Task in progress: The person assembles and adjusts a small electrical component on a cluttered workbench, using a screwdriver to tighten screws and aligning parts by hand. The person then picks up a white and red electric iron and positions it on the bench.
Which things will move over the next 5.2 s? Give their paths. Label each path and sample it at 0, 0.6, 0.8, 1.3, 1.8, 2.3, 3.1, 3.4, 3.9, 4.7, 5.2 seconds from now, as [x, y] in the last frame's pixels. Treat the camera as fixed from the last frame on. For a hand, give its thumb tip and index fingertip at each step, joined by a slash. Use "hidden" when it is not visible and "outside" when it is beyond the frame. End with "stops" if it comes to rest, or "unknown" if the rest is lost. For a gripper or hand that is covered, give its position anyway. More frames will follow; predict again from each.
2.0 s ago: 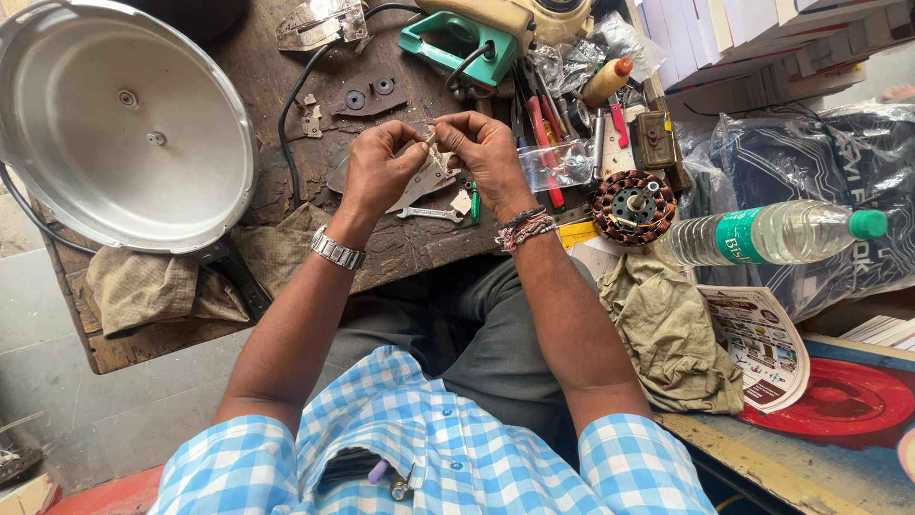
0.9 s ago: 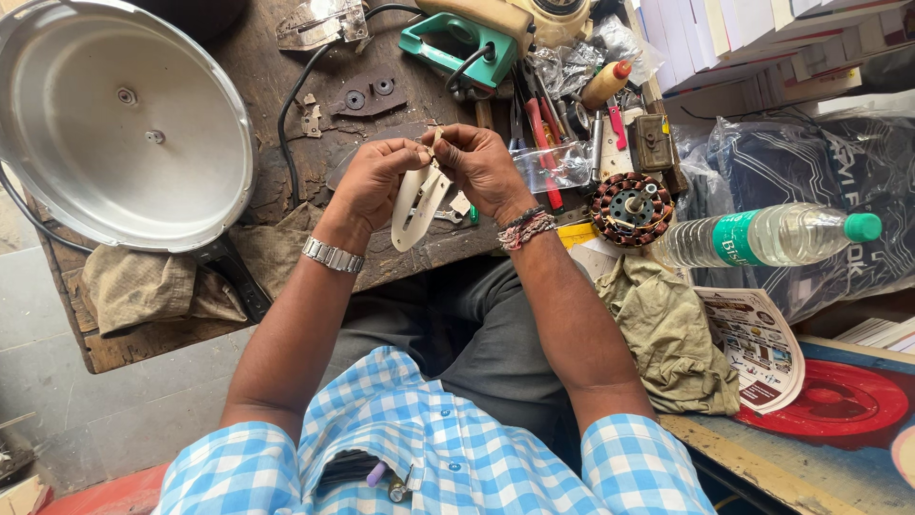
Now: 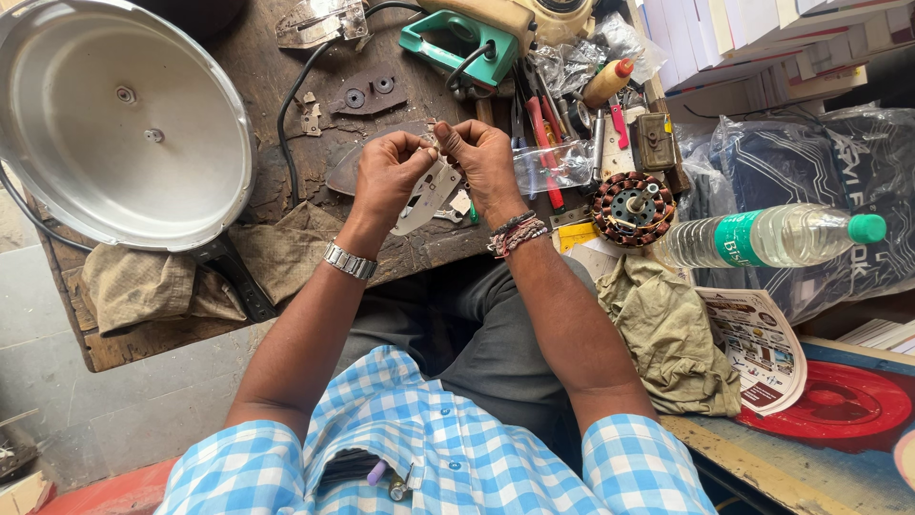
white slotted mica heating element: [426, 197] [426, 197] [430, 193] [427, 199] [429, 198] [426, 207] [412, 207] [413, 206] [401, 214] [412, 212] [414, 211]
left hand: [433, 152]/[432, 156] [432, 153]/[434, 154] [435, 157]/[435, 155] [432, 154]/[434, 157] [434, 153]/[436, 155] [436, 166]/[437, 169] [419, 163]/[421, 161] [423, 160]/[425, 162] [407, 162]/[410, 165] [424, 160]/[422, 165] [424, 158]/[423, 164]
right hand: [440, 130]/[441, 143] [439, 135]/[434, 135] [441, 133]/[438, 135] [435, 141]/[434, 142] [438, 137]/[436, 142] [510, 96]/[506, 98] [435, 145]/[435, 137] [432, 147]/[430, 152] [447, 131]/[447, 125] stops

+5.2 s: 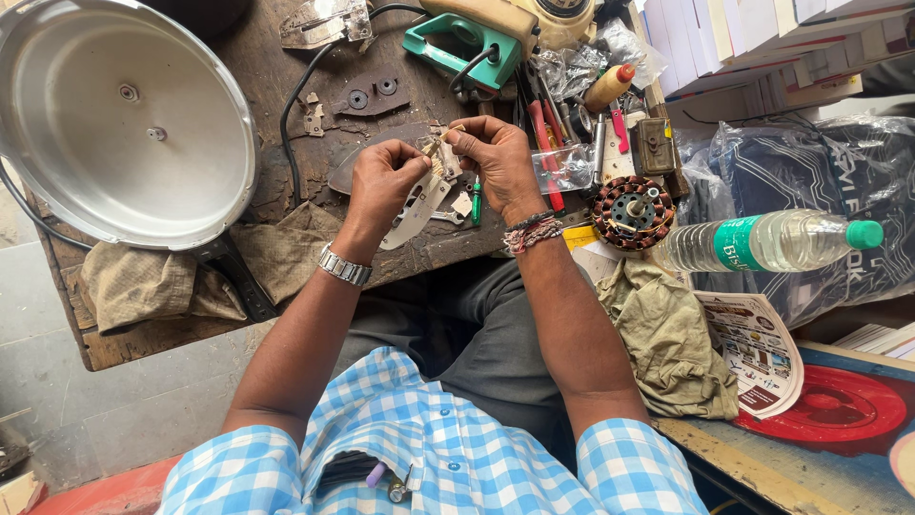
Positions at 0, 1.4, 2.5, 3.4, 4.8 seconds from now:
white slotted mica heating element: [416, 212] [412, 208] [408, 208] [397, 218] [404, 217]
left hand: [427, 159]/[426, 165] [423, 161]/[422, 167] [418, 168]/[417, 166] [422, 177]/[421, 182] [427, 179]/[426, 178]
right hand: [452, 134]/[453, 127] [443, 143]/[445, 135] [437, 154]/[433, 149] [439, 175]/[432, 157] [435, 177]/[431, 165]

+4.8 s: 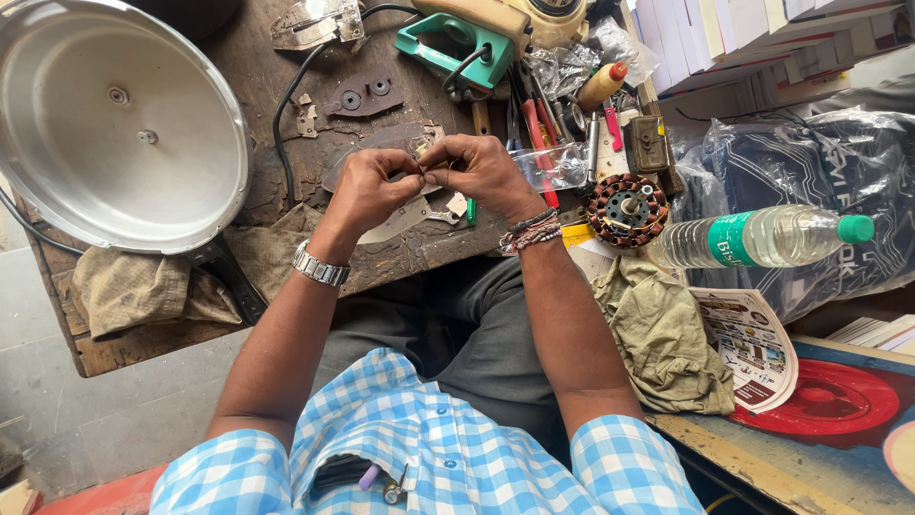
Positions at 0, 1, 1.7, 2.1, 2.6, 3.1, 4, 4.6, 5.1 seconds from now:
white slotted mica heating element: [397, 219] [406, 212] [410, 212] [411, 211] [412, 206] [420, 211] [408, 208] stops
left hand: [420, 180]/[420, 179] [425, 180]/[423, 183] [429, 181]/[425, 181] [426, 181]/[424, 182] [423, 172]/[428, 164] [428, 171]/[432, 164] [423, 176]/[421, 175] [422, 175]/[422, 174] [421, 181]/[416, 179]
right hand: [428, 178]/[424, 166] [439, 170]/[436, 160] [435, 175]/[432, 165] [435, 180]/[431, 171] [431, 174]/[426, 150] [427, 155]/[427, 148] [441, 170]/[437, 159] [432, 176]/[427, 168] [433, 173]/[429, 165]

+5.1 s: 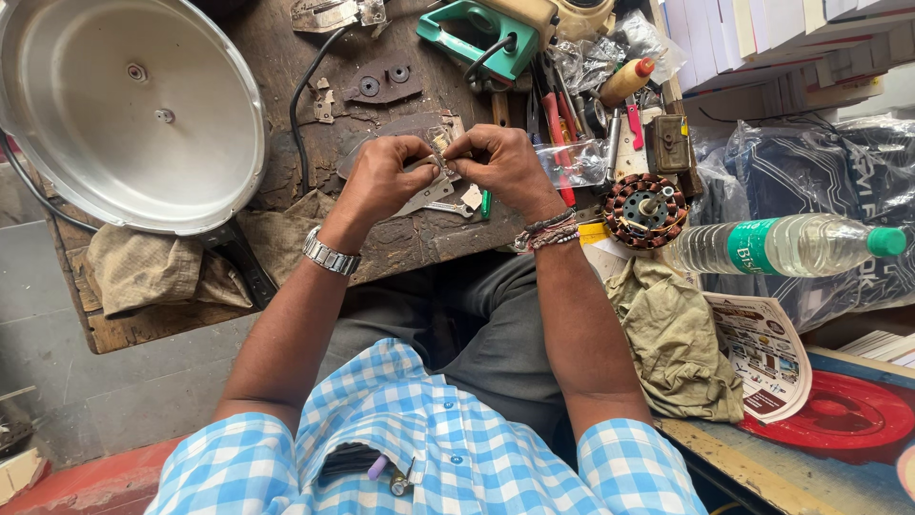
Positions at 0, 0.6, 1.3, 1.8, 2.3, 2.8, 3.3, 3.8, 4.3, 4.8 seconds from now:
left hand: [438, 171]/[433, 169] [438, 170]/[438, 162] [443, 172]/[441, 166] [436, 172]/[435, 165] [439, 168]/[442, 157] [446, 162]/[445, 157] [445, 165]/[444, 161] [447, 168]/[447, 159] [452, 157]/[450, 151] [440, 140]/[438, 141]
right hand: [451, 163]/[447, 155] [449, 169]/[445, 157] [451, 167]/[449, 156] [453, 167]/[449, 155] [455, 160]/[450, 150] [449, 163]/[450, 152] [449, 171]/[446, 158] [449, 170]/[445, 156] [450, 163]/[448, 132] [470, 131]/[465, 118]

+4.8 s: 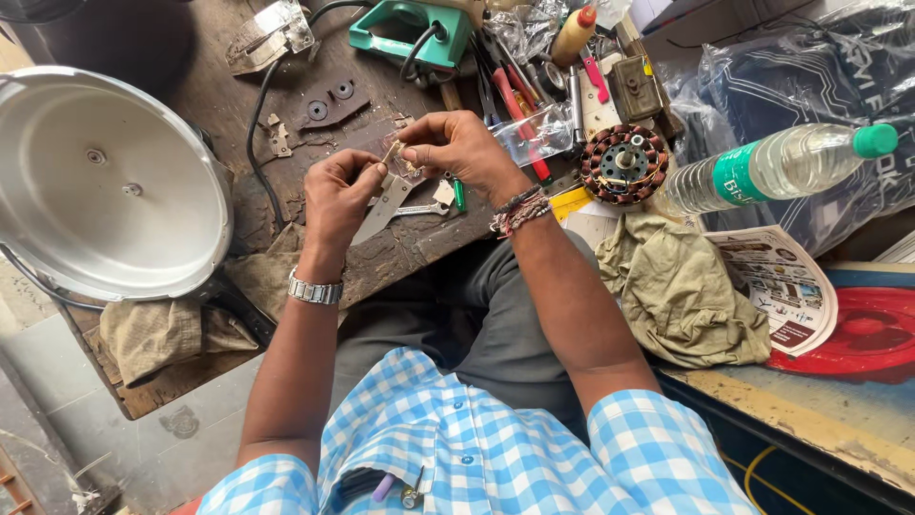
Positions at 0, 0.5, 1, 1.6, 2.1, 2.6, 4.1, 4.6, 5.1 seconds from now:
white slotted mica heating element: [383, 206] [396, 200] [388, 214] [383, 223] [374, 221] stops
small green screwdriver: [459, 195] [459, 195] [459, 195] [459, 195] [459, 195] [458, 204] [402, 176] stops
right hand: [405, 152]/[400, 139] [398, 146]/[395, 144] [393, 160]/[395, 154] [390, 165]/[395, 158] [417, 145]/[421, 136] [452, 154]/[451, 139] [400, 192]/[392, 167] stops

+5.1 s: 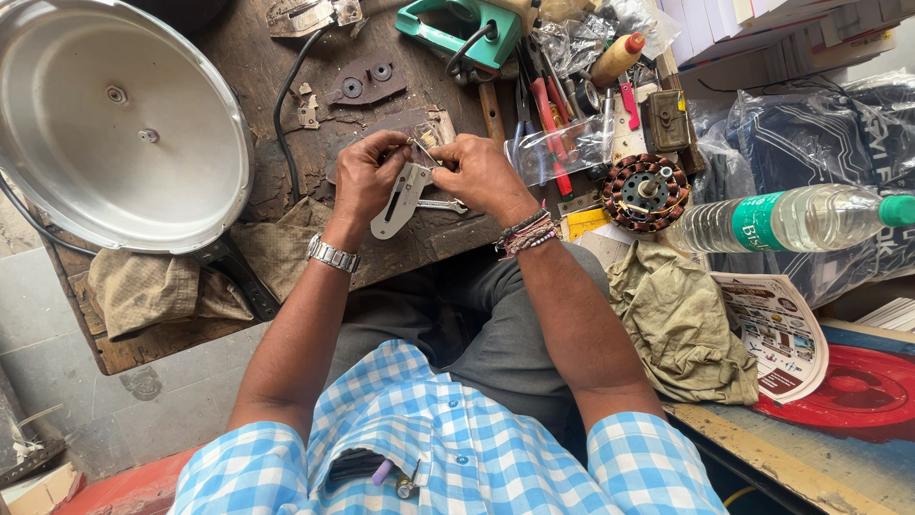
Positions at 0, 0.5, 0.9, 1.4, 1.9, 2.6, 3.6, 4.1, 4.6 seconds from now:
small green screwdriver: [436, 160] [438, 156] [438, 151] [440, 151] [436, 143] [438, 139] hidden hidden hidden
right hand: [438, 172]/[434, 152] [440, 160]/[433, 148] [437, 157]/[433, 145] [435, 162]/[432, 144] [428, 149]/[427, 135] [433, 143]/[433, 129] [443, 168]/[450, 129] [433, 136]/[433, 137] [420, 163]/[418, 137]

